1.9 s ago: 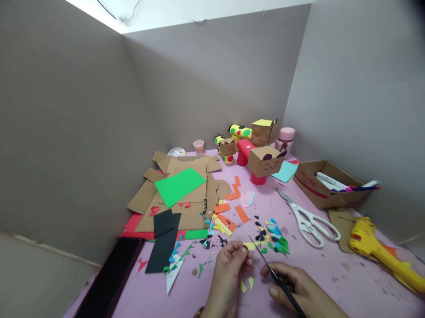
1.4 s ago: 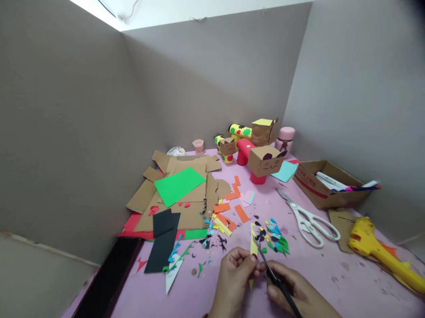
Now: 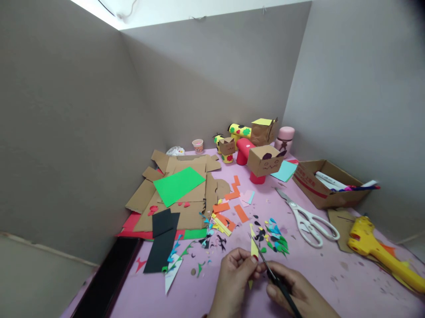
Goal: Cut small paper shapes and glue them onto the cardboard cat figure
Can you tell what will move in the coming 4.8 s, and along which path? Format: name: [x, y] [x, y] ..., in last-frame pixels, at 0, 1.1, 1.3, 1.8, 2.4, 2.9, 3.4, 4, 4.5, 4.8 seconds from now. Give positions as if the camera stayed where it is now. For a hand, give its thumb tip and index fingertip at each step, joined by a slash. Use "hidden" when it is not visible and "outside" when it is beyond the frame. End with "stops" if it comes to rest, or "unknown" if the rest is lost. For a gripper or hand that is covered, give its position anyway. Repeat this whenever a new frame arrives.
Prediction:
black-handled scissors: [272, 276] [272, 281] [272, 281] [272, 281] [272, 280] [272, 281] [272, 282] [273, 282] [277, 266] [281, 267]
yellow paper piece: [254, 246] [247, 248] [247, 247] [246, 247] [245, 244] [246, 243] [245, 244] [244, 246] [255, 254] [268, 266]
left hand: [260, 256]/[256, 264] [245, 244]/[244, 251] [246, 245]/[244, 251] [251, 248]/[250, 260] [249, 246]/[246, 254] [248, 243]/[246, 252] [247, 245]/[246, 254] [246, 245]/[245, 255] [258, 254]/[255, 264] [272, 267]/[269, 277]
right hand: [266, 288]/[252, 273] [265, 297]/[262, 293] [263, 292]/[259, 289] [264, 296]/[262, 294] [262, 293]/[262, 292] [263, 295]/[262, 293] [262, 295]/[263, 293] [261, 301]/[270, 299] [262, 275]/[260, 265] [262, 271]/[269, 276]

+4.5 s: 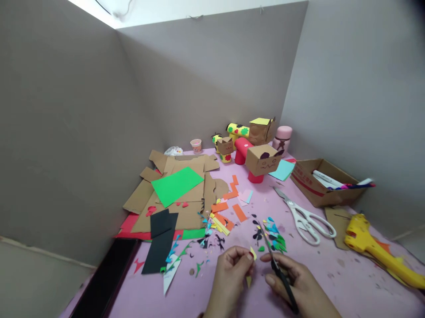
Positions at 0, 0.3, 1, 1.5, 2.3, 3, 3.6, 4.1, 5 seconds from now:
black-handled scissors: [276, 265] [279, 266] [278, 271] [279, 268] [281, 263] [286, 256] [289, 259] [289, 258] [270, 278]
yellow paper piece: [253, 254] [266, 265] [266, 276] [272, 278] [270, 267] [261, 259] [270, 273] [266, 264] [253, 252]
left hand: [257, 253]/[254, 263] [270, 265]/[267, 276] [255, 260]/[260, 252] [262, 270]/[272, 276] [263, 277]/[273, 279] [260, 260]/[254, 264] [267, 268]/[276, 292] [272, 269]/[270, 285] [258, 258]/[255, 269]
right hand: [260, 274]/[259, 264] [260, 270]/[267, 274] [259, 277]/[268, 284] [267, 269]/[272, 282] [264, 265]/[271, 270] [269, 265]/[273, 253] [270, 268]/[275, 255] [271, 268]/[274, 254] [261, 296]/[261, 289]

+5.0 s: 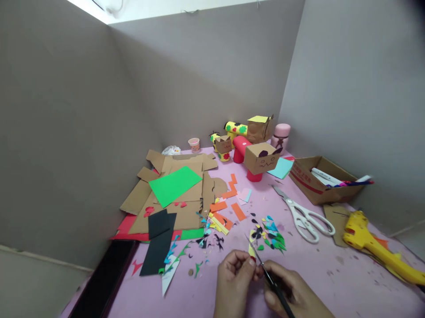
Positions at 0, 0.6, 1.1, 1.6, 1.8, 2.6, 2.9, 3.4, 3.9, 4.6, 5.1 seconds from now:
black-handled scissors: [269, 277] [268, 278] [268, 278] [269, 278] [269, 278] [269, 278] [269, 278] [269, 279] [269, 281] [269, 279] [275, 266]
yellow paper piece: [252, 252] [251, 252] [251, 252] [251, 253] [251, 252] [249, 252] [249, 251] [247, 252] [244, 252] [243, 249] [240, 242]
left hand: [258, 258]/[254, 268] [256, 257]/[253, 267] [257, 258]/[253, 268] [256, 256]/[253, 267] [255, 256]/[253, 267] [247, 255]/[247, 263] [246, 252]/[245, 260] [242, 249]/[242, 258] [241, 247]/[241, 255] [241, 244]/[240, 253] [238, 242]/[236, 238]
right hand: [260, 297]/[260, 289] [260, 296]/[260, 290] [260, 297]/[258, 290] [262, 295]/[253, 288] [261, 293]/[253, 288] [263, 294]/[258, 291] [262, 294]/[258, 291] [262, 297]/[261, 292] [259, 297]/[262, 294] [259, 295]/[261, 291] [263, 274]/[263, 270]

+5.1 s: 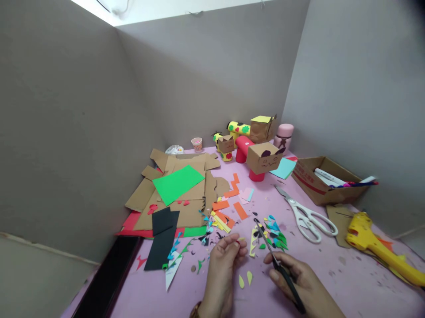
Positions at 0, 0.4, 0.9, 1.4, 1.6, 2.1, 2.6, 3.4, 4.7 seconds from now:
black-handled scissors: [276, 263] [277, 263] [277, 260] [283, 260] [281, 261] [269, 275] stops
yellow paper teardrop: [250, 277] [250, 274] [263, 272] [268, 264] [260, 259] [251, 249] stops
left hand: [240, 240]/[238, 236] [248, 278]/[255, 274] [261, 268]/[259, 271] [274, 268]/[270, 274] [262, 257]/[260, 265] [256, 251]/[250, 256] [257, 253]/[251, 258] stops
right hand: [264, 271]/[264, 267] [266, 272]/[266, 266] [263, 276]/[264, 258] [264, 274]/[268, 256] [263, 275]/[265, 260] [261, 290]/[255, 284] [260, 291]/[260, 288] [262, 288]/[259, 286] [260, 291]/[253, 285]

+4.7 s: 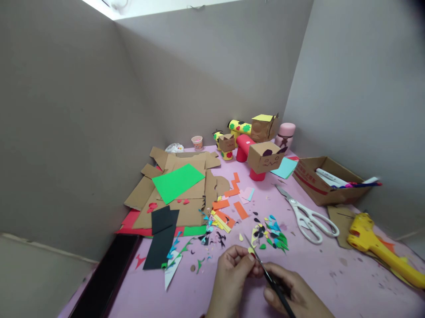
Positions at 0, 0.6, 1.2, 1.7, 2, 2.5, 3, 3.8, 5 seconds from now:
black-handled scissors: [268, 276] [269, 277] [268, 276] [270, 277] [270, 277] [269, 276] [269, 278] [269, 280] [276, 265]
yellow paper teardrop: [251, 251] [251, 250] [250, 249] [250, 248] [250, 249] [248, 247] [246, 246] [244, 246] [247, 243]
left hand: [258, 255]/[253, 261] [257, 254]/[251, 261] [254, 252]/[250, 258] [253, 250]/[248, 254] [251, 250]/[247, 253] [248, 245]/[243, 247] [244, 244]/[238, 244] [243, 243]/[236, 243] [236, 282]/[250, 278]
right hand: [261, 293]/[253, 286] [261, 291]/[252, 284] [263, 292]/[255, 286] [262, 289]/[260, 287] [263, 290]/[260, 288] [261, 292]/[260, 289] [260, 291]/[259, 288] [258, 294]/[260, 291] [264, 271]/[261, 266]

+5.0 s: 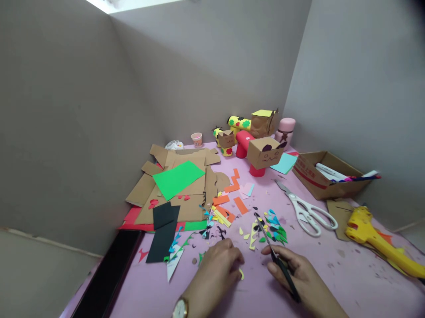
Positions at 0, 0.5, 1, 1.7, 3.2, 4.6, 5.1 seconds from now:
black-handled scissors: [275, 257] [277, 255] [267, 265] [265, 267] [265, 267] [266, 272] [266, 274]
yellow paper teardrop: [241, 275] [252, 251] [252, 242] [252, 242] [252, 243] [246, 243] [244, 243]
left hand: [236, 273]/[249, 270] [253, 256]/[248, 257] [252, 246]/[244, 248] [254, 246]/[244, 251] [253, 249]/[246, 251] [243, 240]/[236, 240] [241, 238]/[233, 237]
right hand: [263, 263]/[261, 258] [264, 263]/[261, 254] [258, 279]/[252, 268] [260, 282]/[248, 271] [261, 280]/[251, 275] [260, 285]/[256, 283] [258, 285]/[255, 283]

